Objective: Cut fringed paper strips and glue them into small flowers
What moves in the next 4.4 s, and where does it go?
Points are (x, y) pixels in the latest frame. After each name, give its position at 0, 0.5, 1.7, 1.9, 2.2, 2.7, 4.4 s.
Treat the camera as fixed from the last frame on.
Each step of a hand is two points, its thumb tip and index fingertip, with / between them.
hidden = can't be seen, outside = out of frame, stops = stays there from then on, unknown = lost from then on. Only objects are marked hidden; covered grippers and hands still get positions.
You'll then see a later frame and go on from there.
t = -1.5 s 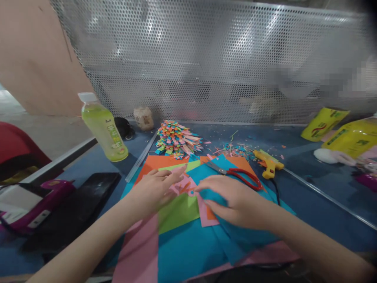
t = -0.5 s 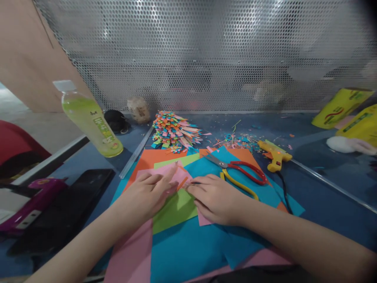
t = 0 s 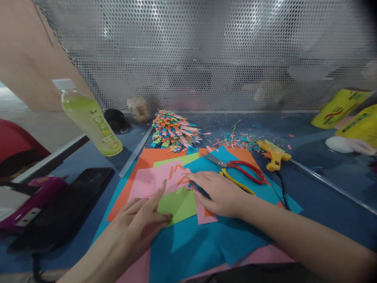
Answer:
small orange paper strip: (184, 183) (184, 183) hidden hidden (194, 176) stops
left hand: (164, 219)/(165, 188) (165, 220)/(148, 179) (192, 174)/(195, 163) (187, 177)/(190, 165) (183, 182)/(188, 172) (184, 179)/(187, 163) (168, 168)/(178, 157)
right hand: (195, 192)/(183, 179) (197, 189)/(186, 175) (209, 174)/(202, 171) (203, 179)/(195, 173) (203, 183)/(195, 179) (212, 172)/(205, 170) (199, 192)/(187, 178)

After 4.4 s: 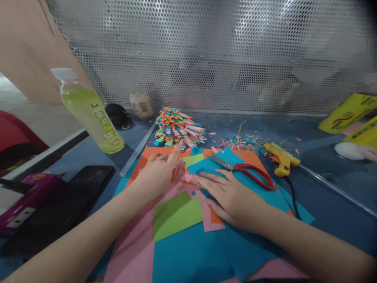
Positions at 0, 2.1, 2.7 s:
yellow hot glue gun: (283, 159) (280, 143) (241, 137)
left hand: (172, 167)/(182, 156) (189, 169)/(185, 153) (189, 177)/(189, 159)
right hand: (206, 195)/(193, 180) (272, 139)/(278, 144) (235, 158)/(248, 136)

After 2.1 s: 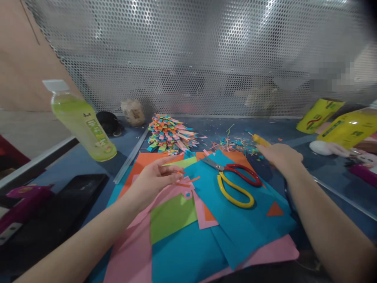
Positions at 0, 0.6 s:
yellow hot glue gun: (265, 145) (229, 141)
left hand: (183, 172)/(179, 157) (184, 180)/(184, 164)
right hand: (257, 141)/(263, 145) (225, 160)/(234, 140)

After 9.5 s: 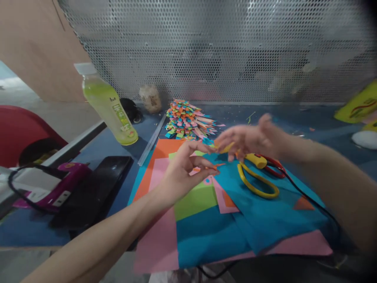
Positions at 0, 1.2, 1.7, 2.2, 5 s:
yellow hot glue gun: (249, 156) (249, 156) (249, 156) (234, 151) (245, 134)
small orange paper strip: (212, 167) (217, 168) (205, 161) (205, 161) (203, 154)
left hand: (215, 171)/(206, 155) (217, 178)/(217, 166) (211, 163)/(207, 162) (210, 159)/(211, 162) (205, 155)/(204, 163)

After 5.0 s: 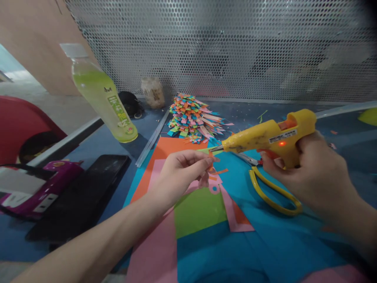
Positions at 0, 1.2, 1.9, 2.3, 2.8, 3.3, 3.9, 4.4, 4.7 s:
yellow hot glue gun: (276, 137) (271, 132) (277, 140) (291, 145) stops
small orange paper strip: (213, 159) (212, 155) (207, 156) (211, 150) (210, 150) (217, 155) (215, 154) (214, 152) (208, 149)
left hand: (215, 160)/(213, 170) (216, 158)/(214, 166) (209, 155)/(211, 157) (210, 153)/(213, 151) (209, 153)/(212, 153) (215, 160)/(219, 158) (213, 159)/(218, 157) (212, 157)/(216, 155) (208, 152)/(211, 150)
right hand: (264, 150)/(284, 147) (263, 151)/(282, 143) (276, 138)/(285, 145) (251, 167)/(226, 164) (259, 156)/(236, 132) (250, 164)/(230, 161) (252, 177)/(234, 170) (250, 182)/(247, 184) (225, 185)/(224, 177)

